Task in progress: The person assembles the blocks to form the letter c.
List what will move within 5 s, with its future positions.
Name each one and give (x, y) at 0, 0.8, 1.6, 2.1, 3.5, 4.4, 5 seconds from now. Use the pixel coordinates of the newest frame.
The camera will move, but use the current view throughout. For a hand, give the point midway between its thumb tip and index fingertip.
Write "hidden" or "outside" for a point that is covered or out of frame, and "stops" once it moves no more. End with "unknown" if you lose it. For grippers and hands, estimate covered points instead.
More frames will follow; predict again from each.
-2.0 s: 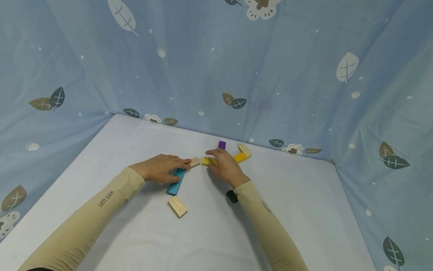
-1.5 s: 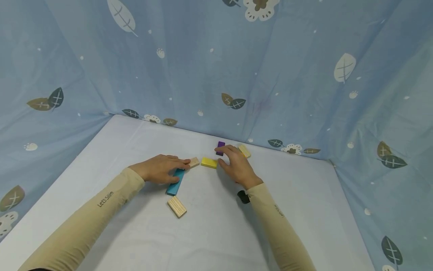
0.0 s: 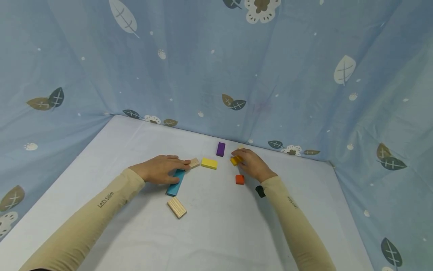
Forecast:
golden yellow block: (237, 160) (236, 161) (236, 162) (229, 175) (213, 194) (200, 212) (198, 216)
right hand: (234, 161) (234, 164) (232, 165) (224, 177) (207, 196) (193, 215) (192, 221)

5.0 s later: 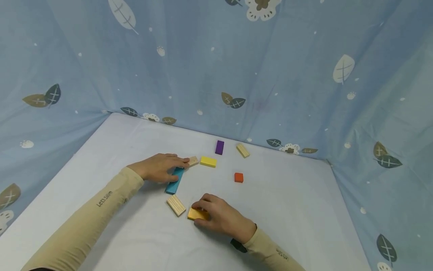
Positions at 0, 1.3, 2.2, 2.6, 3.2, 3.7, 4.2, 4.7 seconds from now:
right hand: (191, 219) (190, 216) (206, 197) (214, 189) (229, 175) (235, 168) (240, 160) (242, 149)

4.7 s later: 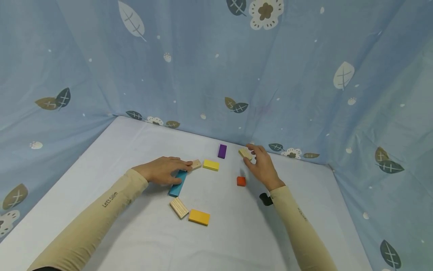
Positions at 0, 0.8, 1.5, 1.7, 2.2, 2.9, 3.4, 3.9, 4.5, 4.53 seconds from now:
plain wooden block: (245, 154) (245, 154) (244, 153) (244, 153) (244, 150) (239, 154) (231, 163) (228, 168) stops
right hand: (244, 153) (243, 150) (242, 153) (242, 153) (241, 149) (236, 152) (229, 162) (224, 167) stops

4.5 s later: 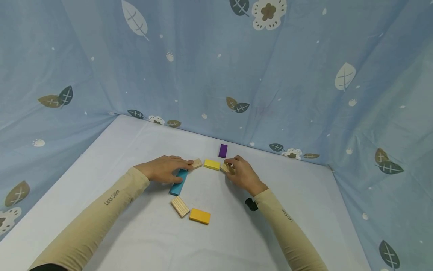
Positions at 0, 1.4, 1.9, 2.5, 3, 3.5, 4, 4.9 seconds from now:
right hand: (224, 169) (224, 172) (224, 170) (224, 171) (225, 160) (220, 153) (220, 151) (221, 156)

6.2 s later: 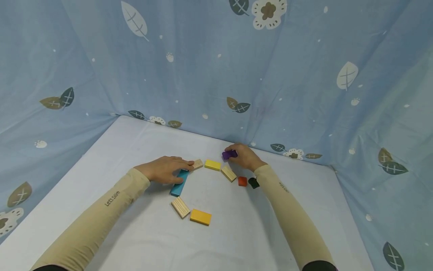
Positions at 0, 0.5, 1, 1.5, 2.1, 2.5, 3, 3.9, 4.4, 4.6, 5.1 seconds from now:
purple block: (229, 154) (231, 153) (236, 156) (237, 172) (236, 186) (235, 195) (228, 209) (222, 216) stops
right hand: (226, 156) (227, 155) (232, 159) (233, 175) (232, 190) (231, 199) (224, 214) (218, 221) stops

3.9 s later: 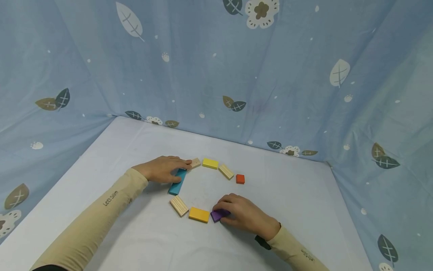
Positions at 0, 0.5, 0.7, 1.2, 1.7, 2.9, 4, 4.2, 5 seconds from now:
right hand: (216, 218) (215, 219) (215, 218) (215, 218) (223, 207) (240, 180) (238, 181) (239, 181) (242, 183)

